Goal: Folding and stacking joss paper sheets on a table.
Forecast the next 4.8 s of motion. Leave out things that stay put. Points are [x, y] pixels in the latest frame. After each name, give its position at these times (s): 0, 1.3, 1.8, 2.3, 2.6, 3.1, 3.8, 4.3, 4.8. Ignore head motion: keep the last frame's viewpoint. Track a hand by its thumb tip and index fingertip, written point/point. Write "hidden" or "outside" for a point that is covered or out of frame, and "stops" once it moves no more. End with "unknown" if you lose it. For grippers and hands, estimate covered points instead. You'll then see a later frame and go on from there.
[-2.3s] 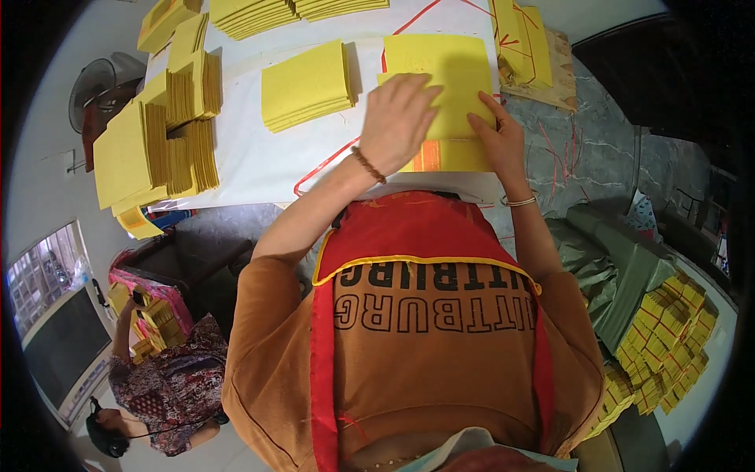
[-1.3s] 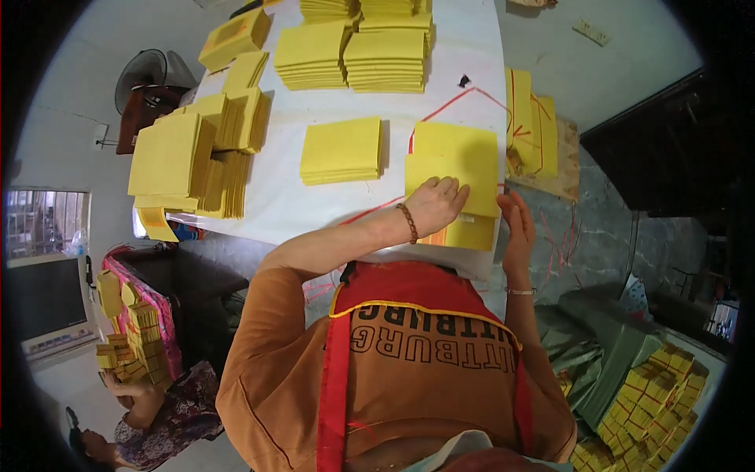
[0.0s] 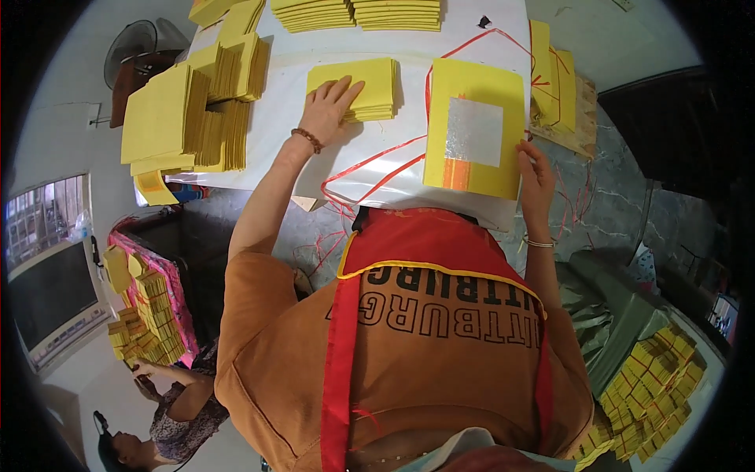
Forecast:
left hand: [342, 119]/[362, 84] [450, 175]/[458, 167] [441, 174]/[454, 154] [438, 188]/[454, 162] [442, 188]/[458, 160] [447, 164]/[446, 160] [445, 151]/[446, 149] [425, 140]/[455, 135] [438, 144]/[433, 141]
right hand: [522, 155]/[521, 143] [541, 151]/[519, 131] [541, 158]/[514, 130] [532, 154]/[506, 133] [530, 154]/[504, 134] [541, 150]/[502, 140] [499, 163]/[500, 144] [504, 166]/[506, 151] [502, 159]/[503, 148]

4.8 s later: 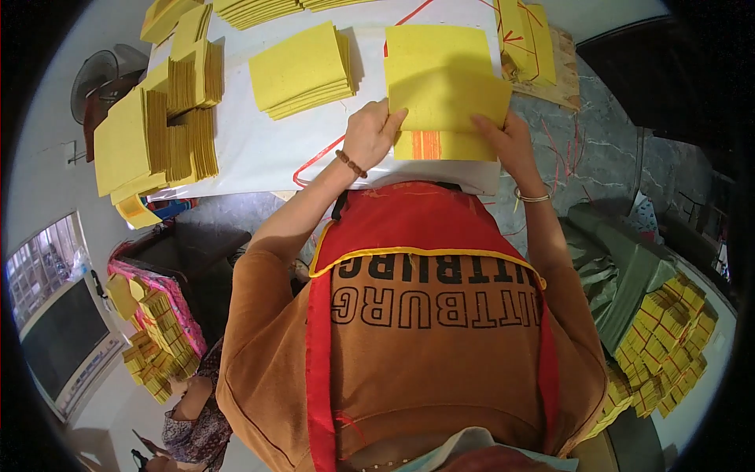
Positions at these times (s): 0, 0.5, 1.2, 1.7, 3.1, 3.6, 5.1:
yellow joss paper bundle with silver foil: [448, 101] [437, 91] [439, 90] [438, 92] [302, 68] [306, 74] [298, 66]
left hand: [403, 115]/[399, 113] [398, 97]/[392, 104] [391, 96]/[384, 84] [459, 139]/[467, 97] [296, 87]/[305, 63] [315, 103]/[315, 77] [416, 153]/[424, 134]
right hand: [475, 120]/[476, 108] [471, 100]/[479, 80] [471, 96]/[483, 77] [472, 98]/[482, 79] [511, 106]/[498, 96] [504, 106]/[495, 96] [477, 111]/[474, 103]

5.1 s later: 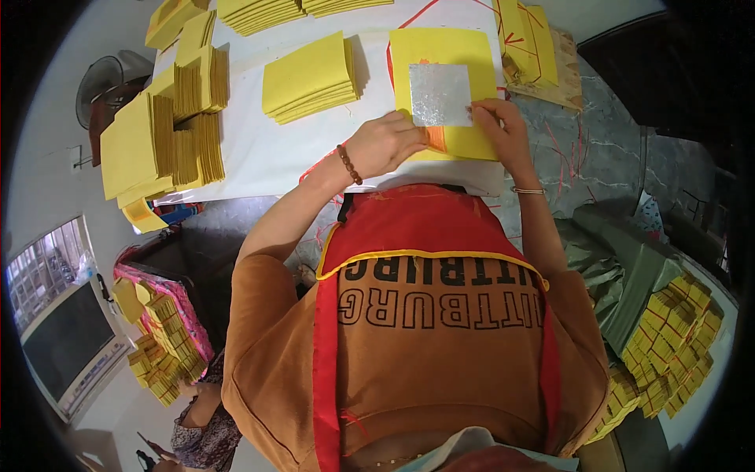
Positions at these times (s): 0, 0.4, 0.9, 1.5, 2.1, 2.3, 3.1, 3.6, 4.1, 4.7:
yellow joss paper bundle with silver foil: [444, 94] [444, 92] [444, 91] [444, 91] [446, 89] [446, 90] [450, 120] [443, 96] stops
left hand: [421, 155]/[429, 136] [417, 129]/[415, 130] [415, 131]/[430, 125] [419, 167]/[443, 139] [418, 125]/[419, 116] [420, 126]/[423, 103] [404, 134]/[414, 124] [406, 108]/[397, 91] [408, 110]/[388, 76] [460, 119]/[464, 86]
right hand: [481, 113]/[478, 106] [507, 97]/[481, 101] [478, 129]/[479, 108] [480, 128]/[480, 107] [490, 124]/[486, 107] [483, 121]/[483, 106] [482, 148]/[480, 134] [476, 111]/[482, 91] [478, 111]/[479, 98] [479, 112]/[480, 99]

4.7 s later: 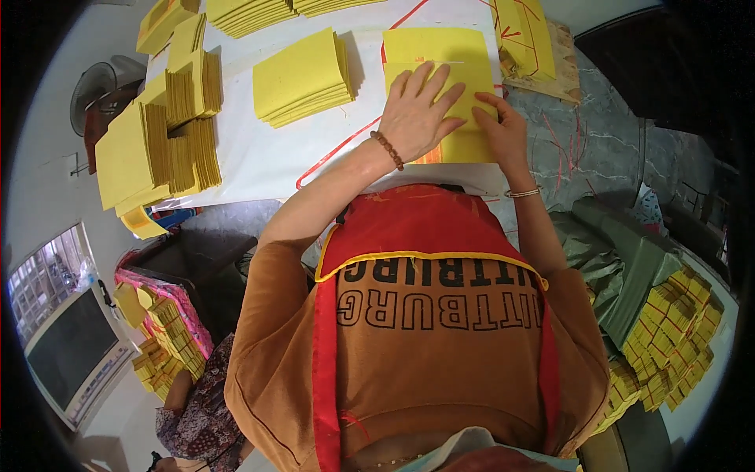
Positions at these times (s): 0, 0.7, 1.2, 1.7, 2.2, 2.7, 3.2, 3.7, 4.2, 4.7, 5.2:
yellow joss paper bundle with silver foil: [439, 97] [440, 97] [441, 97] [290, 60] [297, 72] [295, 70] [295, 65] stops
left hand: [456, 118]/[459, 85] [447, 123]/[450, 87] [439, 122]/[454, 94] [288, 87]/[304, 57] [312, 100]/[305, 71] [306, 96]/[303, 70] [307, 102]/[321, 82] [297, 102]/[322, 84] [310, 106]/[320, 89] [297, 105]/[317, 92] [309, 106]/[323, 93]
right hand: [475, 110]/[476, 96] [449, 133]/[457, 101] [508, 100]/[501, 81] [523, 104]/[513, 89] [502, 108]/[495, 96] [497, 109]/[492, 97] stops

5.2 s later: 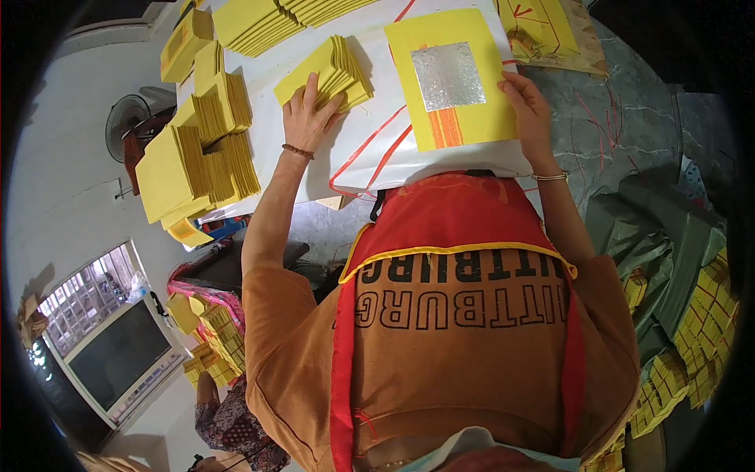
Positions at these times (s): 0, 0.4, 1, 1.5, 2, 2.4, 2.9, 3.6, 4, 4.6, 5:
left hand: [333, 111]/[342, 96] [333, 110]/[341, 98] [329, 99]/[322, 73] [330, 97]/[326, 71] [402, 115]/[403, 85] [445, 149]/[450, 122] [438, 127]/[439, 121] [432, 115]/[434, 116] stops
right hand: [507, 86]/[501, 74] [508, 87]/[501, 74] [508, 86]/[502, 74] [507, 86]/[502, 74] [506, 87]/[501, 75] [505, 87]/[501, 76] [515, 92]/[498, 85] [519, 92]/[497, 83] [495, 110]/[495, 86] [492, 125]/[495, 78] [496, 122]/[494, 80]

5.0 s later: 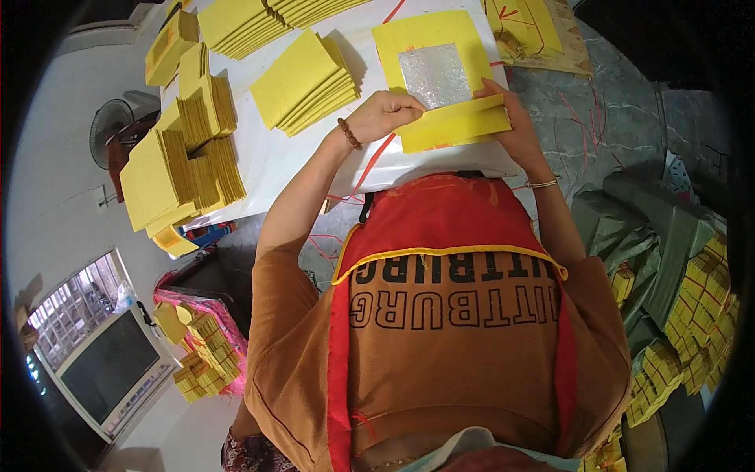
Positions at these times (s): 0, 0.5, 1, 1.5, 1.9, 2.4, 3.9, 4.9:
yellow joss paper bundle with silver foil: [438, 77] [439, 75] [448, 110] [441, 93] [438, 90] [437, 90] [435, 92] [437, 84]
left hand: [419, 115]/[426, 118] [415, 131]/[426, 96] [402, 139]/[423, 128] [403, 101]/[401, 105] [400, 94]/[401, 104] [399, 100]/[384, 88] [453, 112]/[450, 75] [431, 113]/[441, 81]
right hand: [484, 122]/[482, 81] [487, 114]/[484, 88] [491, 141]/[481, 123] [476, 98]/[485, 74] [472, 99]/[475, 81] [471, 99]/[474, 81] [460, 140]/[460, 107] [499, 96]/[489, 77]

